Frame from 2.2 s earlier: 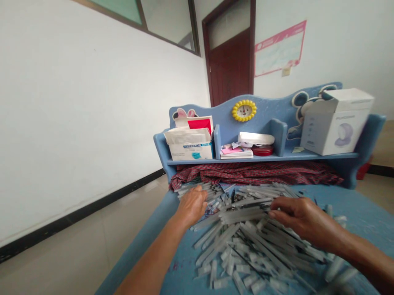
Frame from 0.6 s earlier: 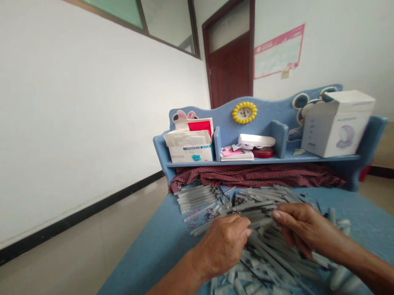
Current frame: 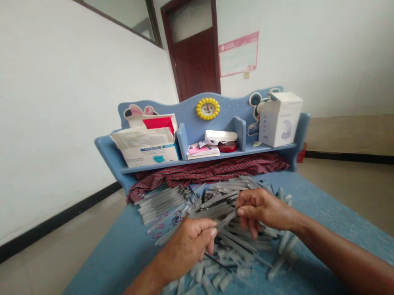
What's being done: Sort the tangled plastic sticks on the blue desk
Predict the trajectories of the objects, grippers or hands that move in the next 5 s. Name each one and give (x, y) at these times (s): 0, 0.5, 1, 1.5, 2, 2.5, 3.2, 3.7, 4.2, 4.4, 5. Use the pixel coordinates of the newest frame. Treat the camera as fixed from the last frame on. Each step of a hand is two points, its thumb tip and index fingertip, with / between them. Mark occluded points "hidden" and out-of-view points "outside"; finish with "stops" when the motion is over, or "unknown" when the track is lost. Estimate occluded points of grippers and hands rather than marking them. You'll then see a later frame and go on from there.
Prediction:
translucent gray plastic tube: (224, 222) (221, 222) (220, 226) (190, 205) (192, 209) (202, 211) (173, 169) hidden hidden hidden hidden
left hand: (217, 230)/(218, 247) (221, 235)/(217, 235) (218, 236)/(214, 238) (192, 210)/(189, 215) (198, 203)/(197, 203) (204, 207)/(201, 205) (179, 161)/(182, 168) (211, 207)/(212, 207) (169, 211)/(172, 215) (167, 215)/(172, 217) (167, 214)/(172, 213)
right hand: (236, 212)/(240, 214) (239, 206)/(240, 203) (236, 203)/(238, 198) (242, 187)/(243, 185) (258, 192)/(258, 195) (233, 222)/(239, 227) (197, 268)/outside (268, 221)/(272, 225) (250, 204)/(255, 211) (232, 200)/(236, 206) (234, 197)/(237, 206)

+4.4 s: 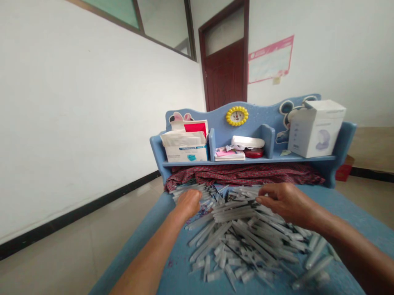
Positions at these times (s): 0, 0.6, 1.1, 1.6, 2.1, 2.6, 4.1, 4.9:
translucent gray plastic tube: hidden hidden (239, 205) (241, 206) (242, 206) (242, 207) (238, 213) (228, 200)
left hand: (197, 204)/(200, 206) (196, 202)/(200, 203) (230, 209)/(235, 209) (233, 211)/(237, 212) (234, 211)/(239, 211) (235, 212)/(239, 213) (238, 212)/(240, 215) (230, 193)/(229, 190)
right hand: (258, 198)/(261, 205) (259, 197)/(262, 207) (252, 199)/(260, 217) (253, 202)/(261, 214) (253, 201)/(262, 213) (253, 203)/(257, 206) (287, 210)/(287, 211) (233, 243)/(247, 247)

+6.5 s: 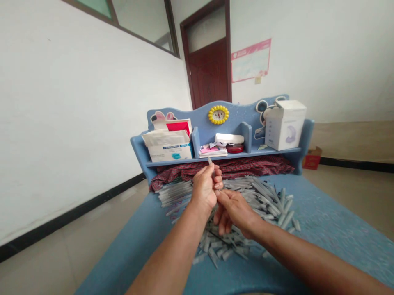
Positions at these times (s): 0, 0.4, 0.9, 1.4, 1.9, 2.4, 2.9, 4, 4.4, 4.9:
translucent gray plastic tube: (214, 175) (209, 168) (205, 172) (201, 176) (196, 180) hidden hidden hidden hidden hidden
left hand: (214, 164)/(217, 167) (222, 161)/(224, 161) (219, 202)/(217, 202) unknown
right hand: (214, 191)/(213, 203) (218, 227)/(220, 255) (266, 207)/(271, 211) (270, 210)/(271, 210) (266, 209)/(267, 208) (265, 204)/(270, 209) (245, 192)/(250, 198) (235, 199)/(245, 208) (235, 202)/(245, 212) (234, 209)/(242, 214)

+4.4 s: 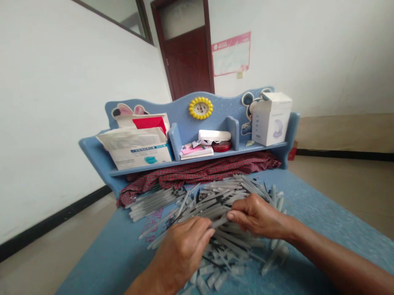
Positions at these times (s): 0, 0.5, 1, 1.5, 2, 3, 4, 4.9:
translucent gray plastic tube: (218, 223) (216, 229) (216, 243) (216, 242) (216, 244) (207, 234) (178, 207) (202, 208)
left hand: (211, 233)/(214, 234) (212, 238)/(207, 255) (211, 248)/(210, 262) (210, 248)/(211, 262) (211, 249)/(212, 261) (210, 234)/(211, 246) (181, 210)/(178, 220) (204, 202)/(203, 198)
right hand: (228, 218)/(240, 228) (227, 231)/(237, 233) (227, 239)/(236, 241) (226, 240)/(238, 244) (224, 239)/(236, 242) (236, 217)/(239, 212) (238, 190)/(237, 194) (227, 237)/(233, 241)

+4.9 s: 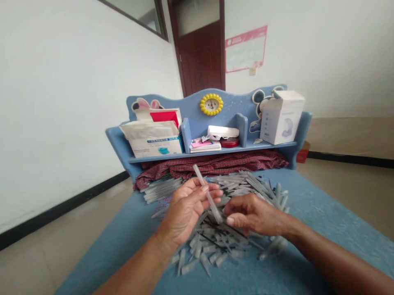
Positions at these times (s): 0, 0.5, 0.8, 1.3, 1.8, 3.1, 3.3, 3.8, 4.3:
translucent gray plastic tube: (207, 193) (212, 169) hidden hidden hidden hidden hidden hidden hidden
left hand: (209, 188)/(209, 185) (212, 151)/(215, 158) (194, 152)/(191, 159) (194, 188)/(195, 188) (168, 198)/(171, 199) (209, 202)/(213, 201) stops
right hand: (228, 219)/(233, 224) (219, 191)/(225, 208) (235, 235)/(247, 245) (263, 211)/(264, 213) (228, 191)/(232, 198) (224, 191)/(233, 201) (224, 194)/(231, 201) (224, 188)/(232, 202) (223, 190)/(233, 202)

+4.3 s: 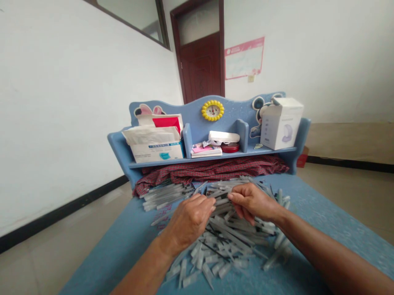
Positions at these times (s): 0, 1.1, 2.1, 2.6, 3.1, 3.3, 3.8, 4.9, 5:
translucent gray plastic tube: (220, 202) (213, 205) (221, 206) (188, 198) (197, 187) (219, 179) (198, 156) hidden hidden
left hand: (214, 208)/(217, 207) (209, 210)/(210, 221) (214, 212)/(217, 220) (188, 201)/(190, 204) (200, 178)/(201, 174) (220, 173)/(220, 169) (198, 156)/(195, 160) (173, 205)/(177, 207) (174, 203)/(178, 205)
right hand: (226, 196)/(236, 208) (261, 206)/(264, 207) (228, 202)/(239, 210) (239, 184)/(244, 189) (230, 196)/(237, 205) (221, 207)/(227, 217) (231, 205)/(243, 215) (252, 189)/(259, 197) (249, 185)/(255, 193)

